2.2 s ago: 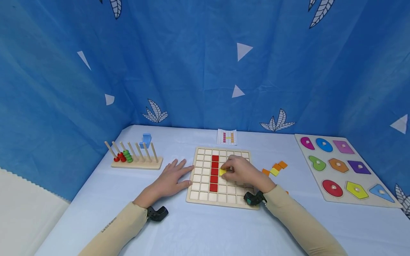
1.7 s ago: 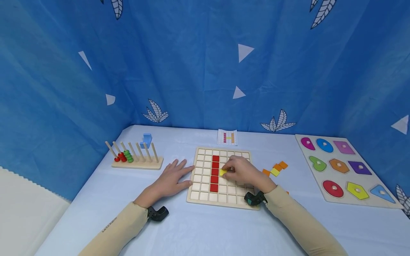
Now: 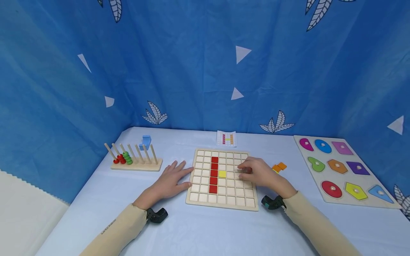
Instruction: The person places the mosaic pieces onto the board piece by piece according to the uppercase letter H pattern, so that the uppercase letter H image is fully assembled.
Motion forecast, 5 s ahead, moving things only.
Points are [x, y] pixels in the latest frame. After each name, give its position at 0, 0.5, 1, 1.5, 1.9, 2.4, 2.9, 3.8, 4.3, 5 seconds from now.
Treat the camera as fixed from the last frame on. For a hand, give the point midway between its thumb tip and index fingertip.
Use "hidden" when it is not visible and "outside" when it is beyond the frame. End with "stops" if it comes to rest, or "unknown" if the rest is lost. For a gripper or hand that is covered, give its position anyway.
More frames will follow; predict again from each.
yellow square tile: [273, 173] [273, 173] [273, 173] [273, 173] [273, 174] [275, 176] [275, 175] [275, 176] [275, 174] [264, 168]
right hand: [239, 174] [262, 173] [274, 177] [275, 179] [276, 180] [276, 180] [276, 179] [276, 180] [275, 178] [265, 172]

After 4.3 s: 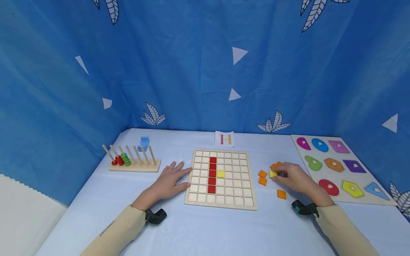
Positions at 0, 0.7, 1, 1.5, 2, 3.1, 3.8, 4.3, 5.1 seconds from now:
yellow square tile: [273, 174] [262, 168] [249, 167] [235, 170] [230, 172] stops
right hand: [273, 177] [263, 172] [249, 170] [234, 173] [228, 176] [227, 177] [228, 177] [228, 177] [233, 174]

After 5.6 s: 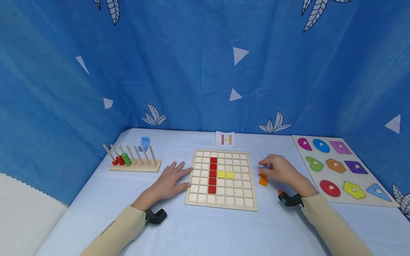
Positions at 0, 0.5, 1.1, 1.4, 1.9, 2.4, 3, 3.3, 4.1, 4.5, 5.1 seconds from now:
orange square tile: [280, 166] [280, 166] [281, 165] [281, 164] [281, 165] [282, 165] [275, 162] [256, 159] [237, 161] stops
right hand: [260, 170] [274, 168] [280, 168] [280, 168] [282, 168] [283, 168] [275, 164] [256, 160] [236, 162] stops

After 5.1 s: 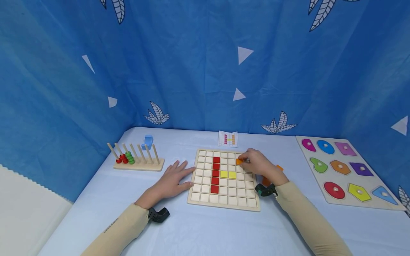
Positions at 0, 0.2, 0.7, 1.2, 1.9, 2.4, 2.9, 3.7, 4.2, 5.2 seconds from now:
orange square tile: [266, 175] [266, 175] [266, 175] [266, 175] [266, 175] [265, 174] [265, 173] [248, 167] [241, 168] [240, 168]
right hand: [239, 163] [239, 163] [250, 164] [263, 169] [266, 177] [266, 177] [266, 177] [249, 170] [241, 170] [240, 171]

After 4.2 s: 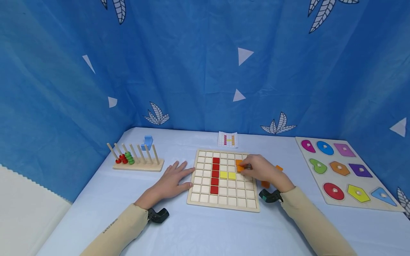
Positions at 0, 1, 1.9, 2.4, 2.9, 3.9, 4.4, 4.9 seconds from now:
orange square tile: [279, 169] [279, 169] [279, 169] [279, 169] [279, 169] [278, 168] [278, 168] [268, 168]
right hand: [241, 171] [240, 171] [243, 170] [263, 168] [274, 171] [278, 172] [278, 172] [266, 171]

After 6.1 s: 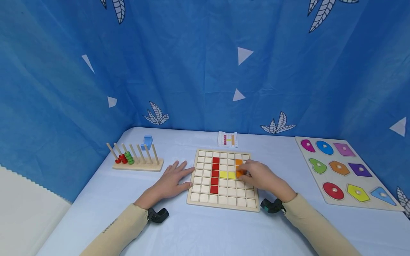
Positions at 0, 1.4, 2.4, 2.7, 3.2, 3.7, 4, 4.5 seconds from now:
right hand: [237, 177] [240, 178] [243, 176] [251, 174] [259, 180] [264, 186] stops

